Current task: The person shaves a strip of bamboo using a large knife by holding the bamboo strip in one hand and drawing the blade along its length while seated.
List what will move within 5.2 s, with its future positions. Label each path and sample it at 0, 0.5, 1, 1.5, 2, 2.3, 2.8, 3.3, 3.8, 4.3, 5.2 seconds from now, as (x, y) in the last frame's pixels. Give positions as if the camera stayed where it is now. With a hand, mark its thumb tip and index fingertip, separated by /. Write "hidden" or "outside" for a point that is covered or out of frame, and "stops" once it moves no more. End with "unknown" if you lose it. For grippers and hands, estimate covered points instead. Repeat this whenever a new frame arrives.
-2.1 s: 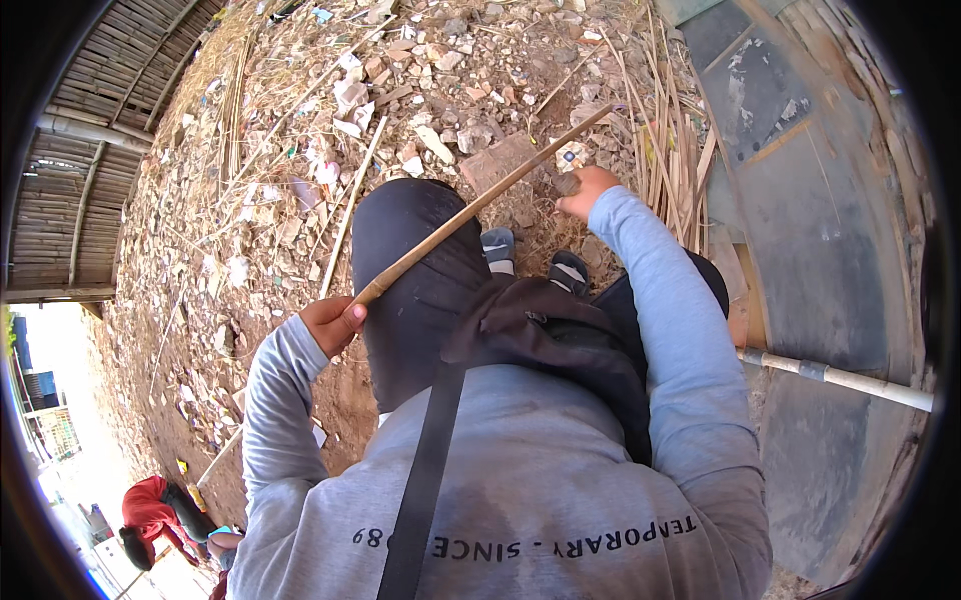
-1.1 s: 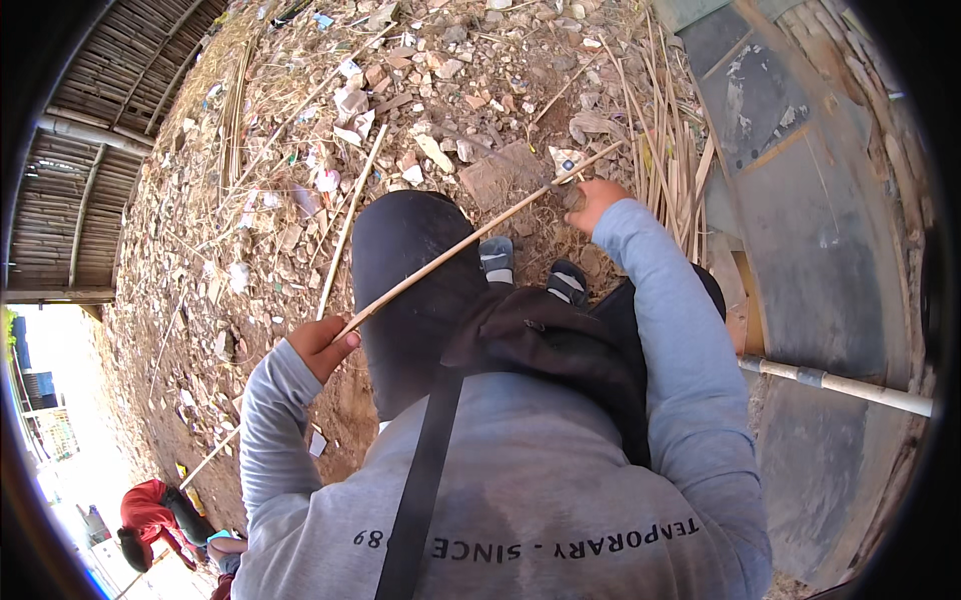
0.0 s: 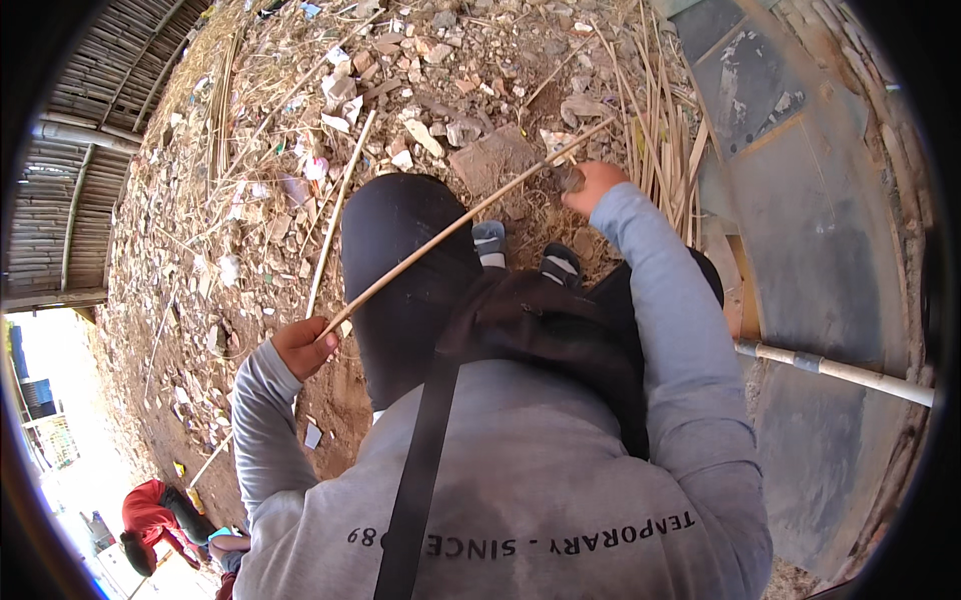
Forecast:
long bamboo strip: (405, 264) (408, 266) (409, 263) (411, 260) (413, 257) (412, 258) (414, 262) (402, 269) (380, 254) (403, 282) (405, 262)
large knife: (521, 151) (518, 147) (511, 137) (528, 118) (515, 135) (527, 116) (499, 155) (509, 151) (487, 153) (487, 169) (520, 124)
left hand: (338, 337)/(331, 355) (352, 338)/(348, 339) (348, 336)/(344, 347) (351, 329)/(343, 341) (350, 334)/(345, 344) (351, 334)/(344, 344) (356, 336)/(355, 340) (346, 346)/(348, 348) (325, 332)/(311, 336) (370, 331)/(348, 315) (368, 314)/(358, 321)
right hand: (565, 202)/(576, 187) (568, 201)/(576, 186) (574, 186)/(577, 173) (582, 178)/(587, 168) (578, 184)/(585, 166) (586, 171)/(591, 162) (567, 194)/(576, 182) (577, 192)/(588, 178) (554, 194)/(566, 176) (551, 205)/(561, 187) (570, 178)/(578, 167)

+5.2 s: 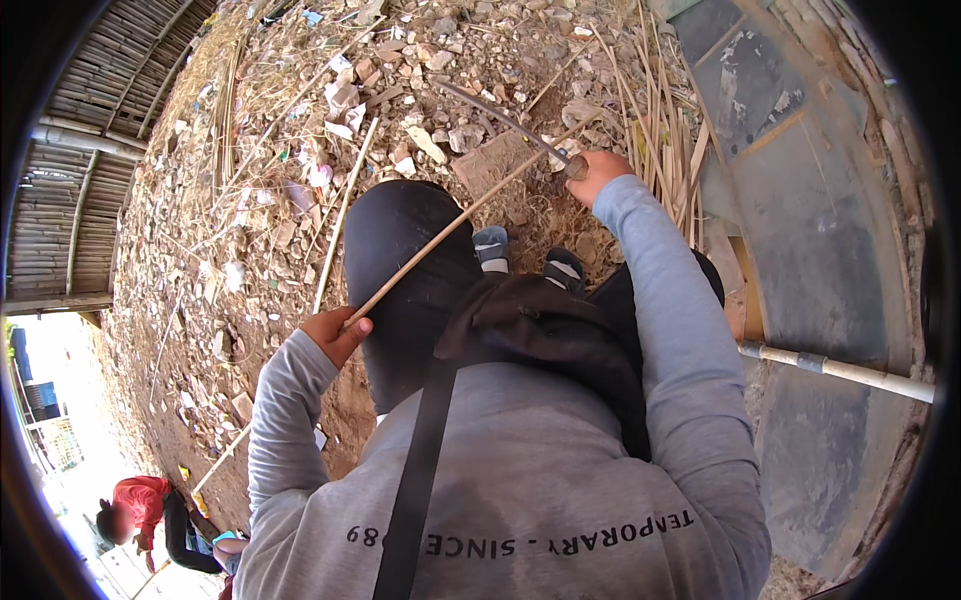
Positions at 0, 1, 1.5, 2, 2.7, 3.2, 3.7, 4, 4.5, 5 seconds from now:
large knife: (518, 129) (519, 139) (518, 125) (498, 152) (502, 144) (482, 159) (531, 137) (484, 159) (511, 137) (528, 137)
right hand: (568, 182)/(577, 171) (564, 189)/(572, 180) (565, 182)/(575, 174) (550, 200)/(561, 187) (557, 197)/(567, 181) (553, 203)/(559, 191) (563, 195)/(575, 181) (550, 206)/(558, 191) (558, 198)/(567, 183) (567, 190)/(576, 174)

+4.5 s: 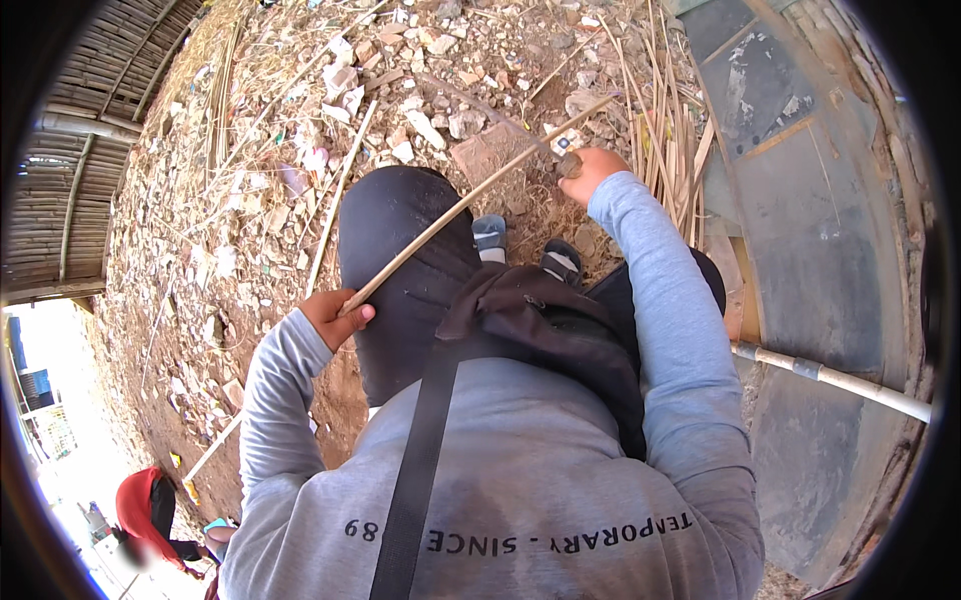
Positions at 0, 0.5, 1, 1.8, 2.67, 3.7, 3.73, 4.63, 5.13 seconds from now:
large knife: (512, 126) (529, 127) (496, 143) (486, 149) (518, 130) (545, 122) (542, 122) (517, 138) (564, 122)
right hand: (559, 190)/(568, 175) (568, 182)/(577, 167) (557, 197)/(567, 181) (557, 202)/(563, 183) (564, 197)/(574, 179) (578, 176)/(585, 166) (578, 177)/(584, 167) (570, 191)/(576, 179) (589, 171)/(598, 160)

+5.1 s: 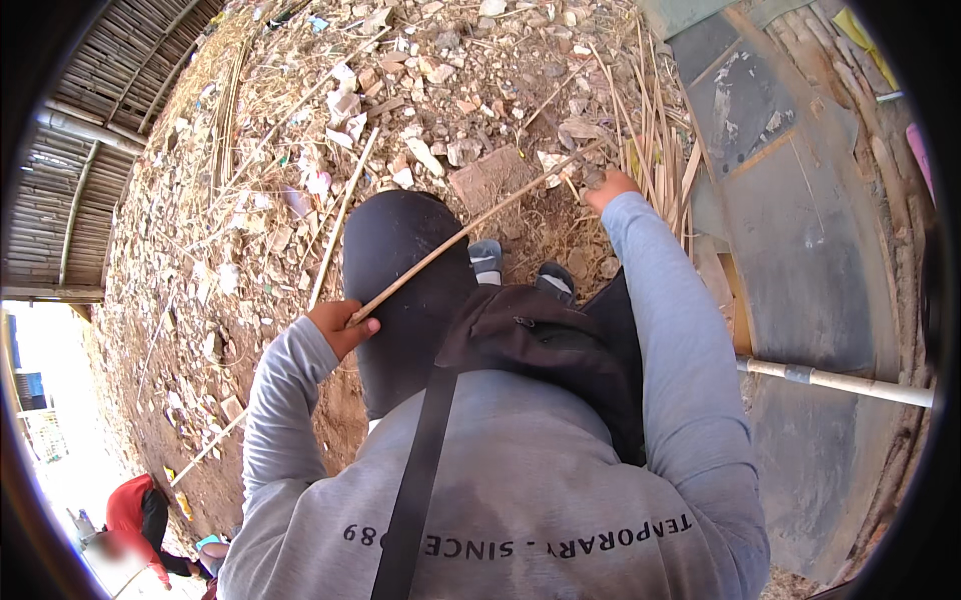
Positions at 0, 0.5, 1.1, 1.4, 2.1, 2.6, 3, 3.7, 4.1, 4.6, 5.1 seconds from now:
long bamboo strip: (407, 276) (402, 274) (400, 273) (405, 257) (410, 211) (453, 239) (454, 234) (457, 240) (454, 232) (444, 221) (441, 214)
large knife: (556, 145) (484, 163) (491, 168) (568, 115) (549, 107) (464, 173) (453, 192) (452, 198) (447, 197) (449, 185) (446, 177)
left hand: (375, 324)/(360, 326) (372, 324)/(363, 330) (376, 317)/(368, 333) (378, 315)/(367, 295) (306, 402)/(290, 392) (374, 337)/(360, 343) (376, 324)/(364, 341) (385, 322)/(366, 332) (383, 317)/(367, 333) (378, 313)/(364, 332) (376, 309)/(365, 329)
right hand: (579, 191)/(587, 181) (547, 207)/(553, 196) (543, 208)/(548, 199) (568, 172)/(577, 166) (565, 169)/(573, 161) (540, 207)/(545, 189) (533, 223)/(536, 204) (531, 224)/(534, 207) (524, 223)/(532, 211) (525, 220)/(529, 202) (527, 203)/(534, 191)

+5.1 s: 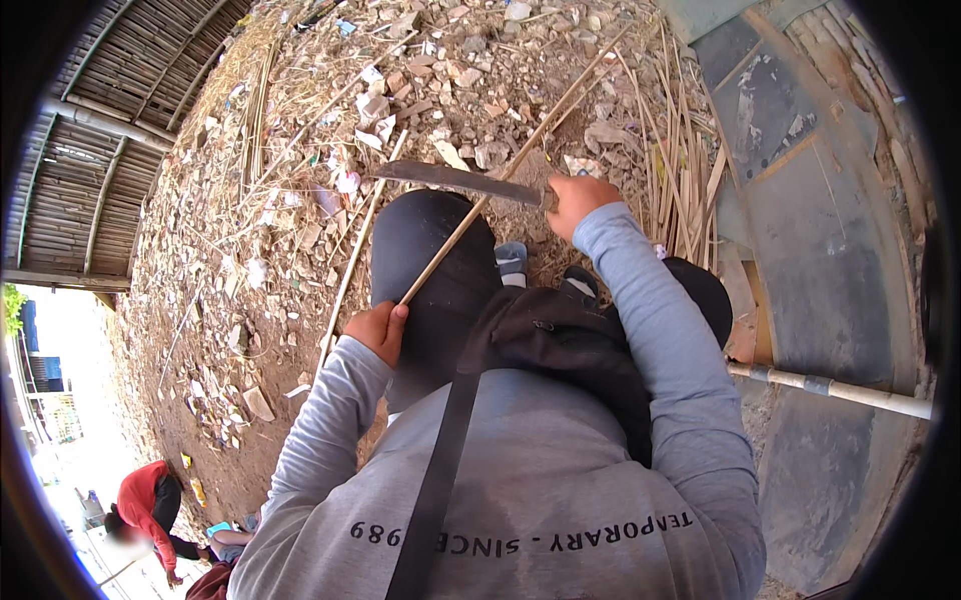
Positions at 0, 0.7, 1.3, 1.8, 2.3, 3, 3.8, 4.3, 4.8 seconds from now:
long bamboo strip: (468, 219) (473, 218) (471, 219) (473, 219) (476, 215) (469, 215) (473, 207) (482, 210) (493, 212)
large knife: (475, 183) (475, 178) (475, 182) (480, 179) (482, 181) (482, 183) (492, 163) (494, 166) (509, 145)
left hand: (402, 308)/(390, 328) (396, 307)/(391, 330) (398, 306)/(392, 328) (402, 305)/(393, 325) (398, 306)/(393, 328) (395, 308)/(391, 333) (383, 327)/(370, 341) (389, 343)/(379, 358) (397, 335)/(383, 345)
right hand: (553, 210)/(560, 198) (546, 227)/(550, 206) (550, 217)/(556, 198) (551, 211)/(557, 195) (559, 217)/(564, 195) (558, 213)/(578, 198) (571, 203)/(582, 187) (558, 215)/(569, 203) (584, 191)/(592, 177)

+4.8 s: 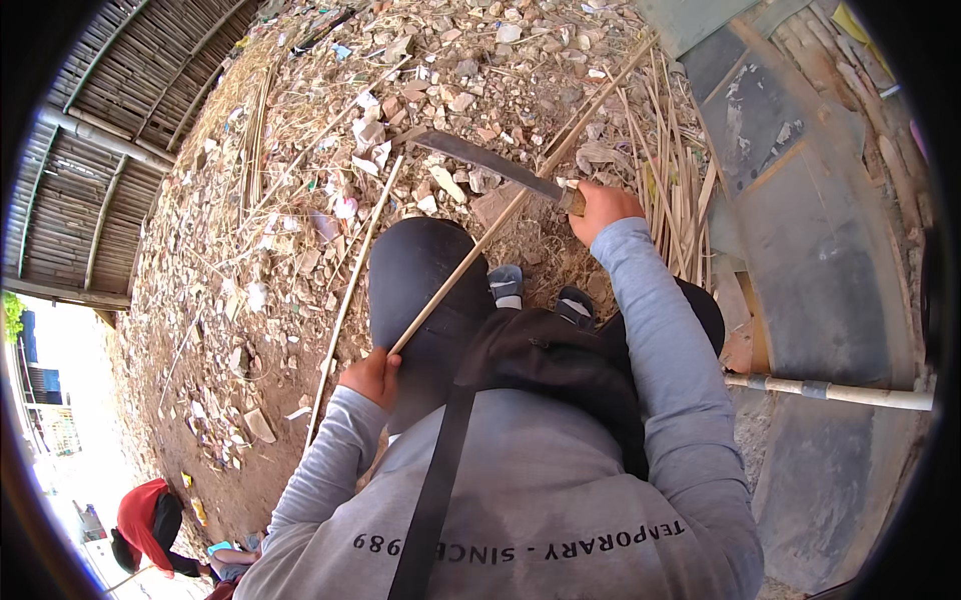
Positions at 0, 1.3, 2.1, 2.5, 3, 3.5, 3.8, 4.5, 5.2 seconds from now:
large knife: (505, 168) (477, 223) (531, 165) (535, 160) (473, 231) (529, 160) (463, 252) (525, 168) (519, 176)
left hand: (398, 355)/(385, 364) (400, 350)/(387, 361) (401, 348)/(388, 360) (400, 348)/(388, 362) (395, 354)/(383, 368) (393, 356)/(382, 369) (392, 357)/(381, 370) (390, 362)/(380, 375) (377, 373)/(370, 383)
right hand: (578, 211)/(586, 198) (561, 237)/(566, 225) (598, 218)/(604, 205) (589, 221)/(596, 205) (565, 233)/(572, 222) (575, 222)/(586, 206) (548, 254)/(552, 239) (584, 222)/(593, 208) (578, 230)/(586, 210)

